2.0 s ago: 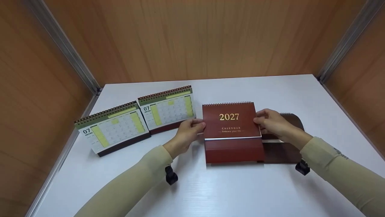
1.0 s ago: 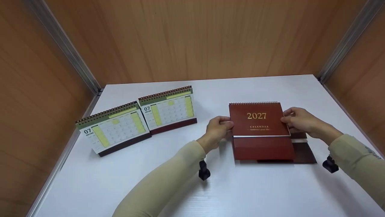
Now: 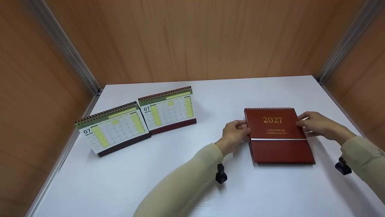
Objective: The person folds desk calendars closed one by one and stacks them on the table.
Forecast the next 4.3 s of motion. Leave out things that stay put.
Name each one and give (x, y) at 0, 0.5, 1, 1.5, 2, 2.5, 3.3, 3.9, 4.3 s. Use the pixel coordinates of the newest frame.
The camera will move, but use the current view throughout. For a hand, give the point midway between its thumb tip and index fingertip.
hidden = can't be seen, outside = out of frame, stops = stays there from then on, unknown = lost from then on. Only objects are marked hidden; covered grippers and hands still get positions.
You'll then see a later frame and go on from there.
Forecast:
left hand: (246, 126) (249, 128) (249, 129) (249, 127) (249, 129) (249, 129) (233, 127) (184, 117) (163, 117)
right hand: (294, 123) (297, 124) (297, 123) (296, 121) (296, 124) (296, 125) (295, 113) (272, 100) (249, 94)

